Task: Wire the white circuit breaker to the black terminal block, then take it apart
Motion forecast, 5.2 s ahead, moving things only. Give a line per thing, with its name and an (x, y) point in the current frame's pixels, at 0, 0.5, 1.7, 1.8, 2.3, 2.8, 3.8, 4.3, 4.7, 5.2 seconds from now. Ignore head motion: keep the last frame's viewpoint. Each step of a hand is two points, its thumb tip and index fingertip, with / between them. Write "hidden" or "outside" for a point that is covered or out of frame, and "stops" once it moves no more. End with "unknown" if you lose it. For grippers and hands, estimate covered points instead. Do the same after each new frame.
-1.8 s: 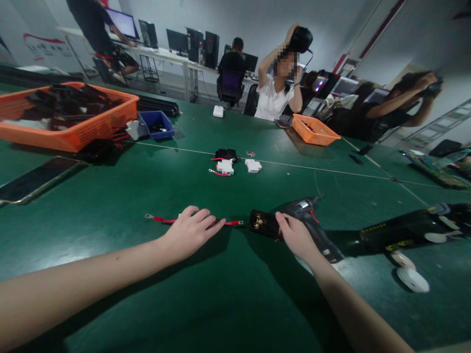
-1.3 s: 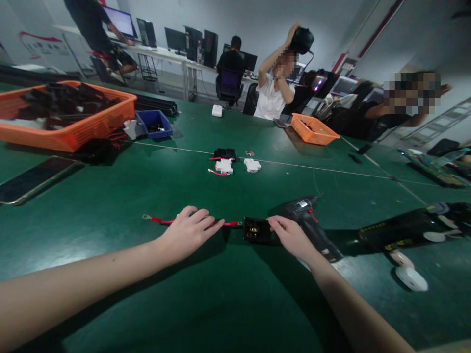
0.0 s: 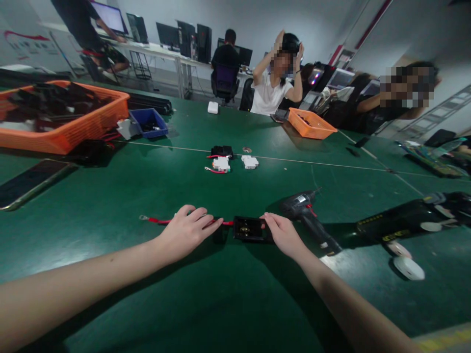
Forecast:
left hand: (207, 225)/(221, 220) (207, 225)/(221, 219) (206, 225)/(222, 219) (206, 225)/(222, 219) (206, 224)/(221, 218) (206, 225)/(222, 219) (206, 224)/(218, 216) (207, 225)/(209, 221) stops
right hand: (265, 214)/(262, 225) (257, 240)/(256, 218) (275, 232)/(273, 230) (276, 228)/(273, 226) (275, 226)/(270, 221) (276, 223)/(274, 222) (271, 216)/(268, 211) (238, 222)/(238, 222) (234, 222)/(234, 224) (244, 223)/(238, 216)

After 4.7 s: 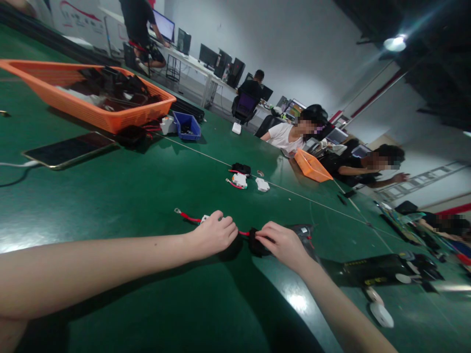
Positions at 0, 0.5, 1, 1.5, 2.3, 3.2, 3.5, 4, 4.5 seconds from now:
black and red cordless screwdriver: (305, 237) (305, 237) (309, 242) (306, 239) (353, 291) (340, 277) stops
left hand: (233, 232)/(233, 230) (233, 232)/(234, 229) (227, 232)/(244, 230) stops
right hand: (259, 236)/(256, 237) (267, 238)/(260, 231) (304, 248)/(315, 241) (299, 245)/(307, 250) (335, 259)/(324, 273) (326, 246)/(316, 263) stops

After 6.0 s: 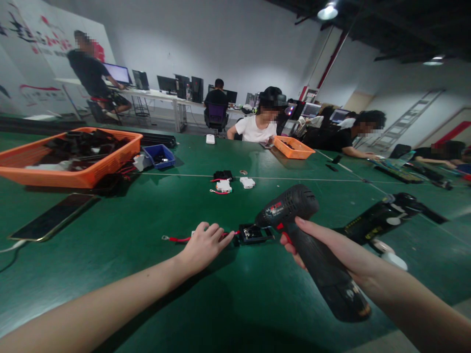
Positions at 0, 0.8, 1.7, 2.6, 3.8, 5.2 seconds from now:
black and red cordless screwdriver: (308, 242) (308, 243) (308, 243) (309, 244) (321, 241) (296, 209)
right hand: (289, 219)/(284, 238) (288, 219)/(284, 238) (288, 220)/(284, 238) (289, 221)/(284, 239) (299, 217)/(292, 234) (280, 227)/(276, 216)

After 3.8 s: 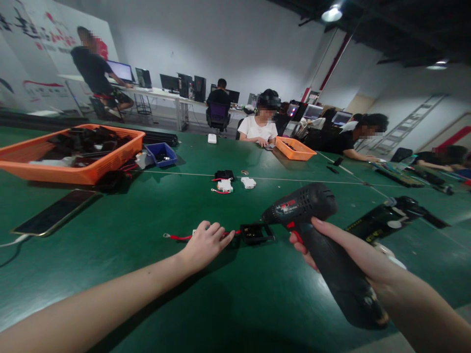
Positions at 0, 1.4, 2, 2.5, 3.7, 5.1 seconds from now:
black and red cordless screwdriver: (324, 243) (298, 213) stops
left hand: (218, 239)/(234, 231) (223, 236)/(235, 230) (241, 297)/(233, 292) (242, 285)/(232, 285) stops
right hand: (302, 219)/(294, 235) (282, 228)/(277, 217) (265, 291)/(277, 286) (261, 281)/(273, 283) stops

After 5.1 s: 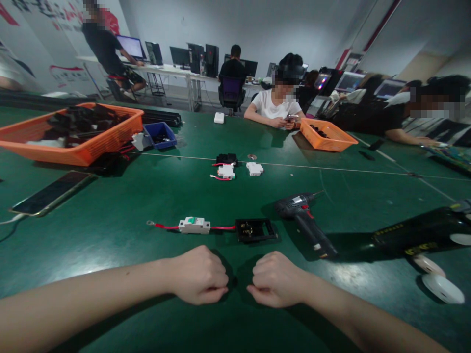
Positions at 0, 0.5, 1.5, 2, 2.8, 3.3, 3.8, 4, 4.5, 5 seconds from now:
left hand: (225, 292)/(214, 291) (225, 292)/(213, 291) (225, 292)/(214, 291) (208, 333)/(211, 319) outside outside/(201, 349) stops
right hand: (251, 288)/(267, 293) (250, 289)/(266, 293) (250, 288)/(266, 292) (242, 307)/(259, 309) outside/(240, 352) outside/(238, 350) stops

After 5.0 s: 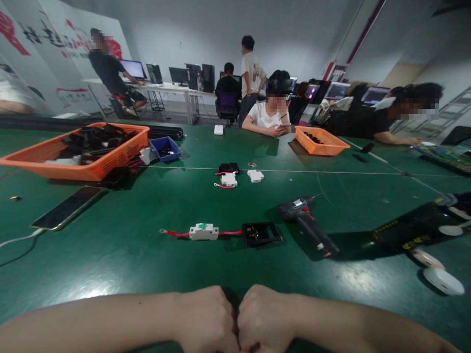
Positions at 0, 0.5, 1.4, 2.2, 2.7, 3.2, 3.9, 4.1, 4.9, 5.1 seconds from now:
left hand: outside/(219, 350) outside/(219, 349) outside outside stops

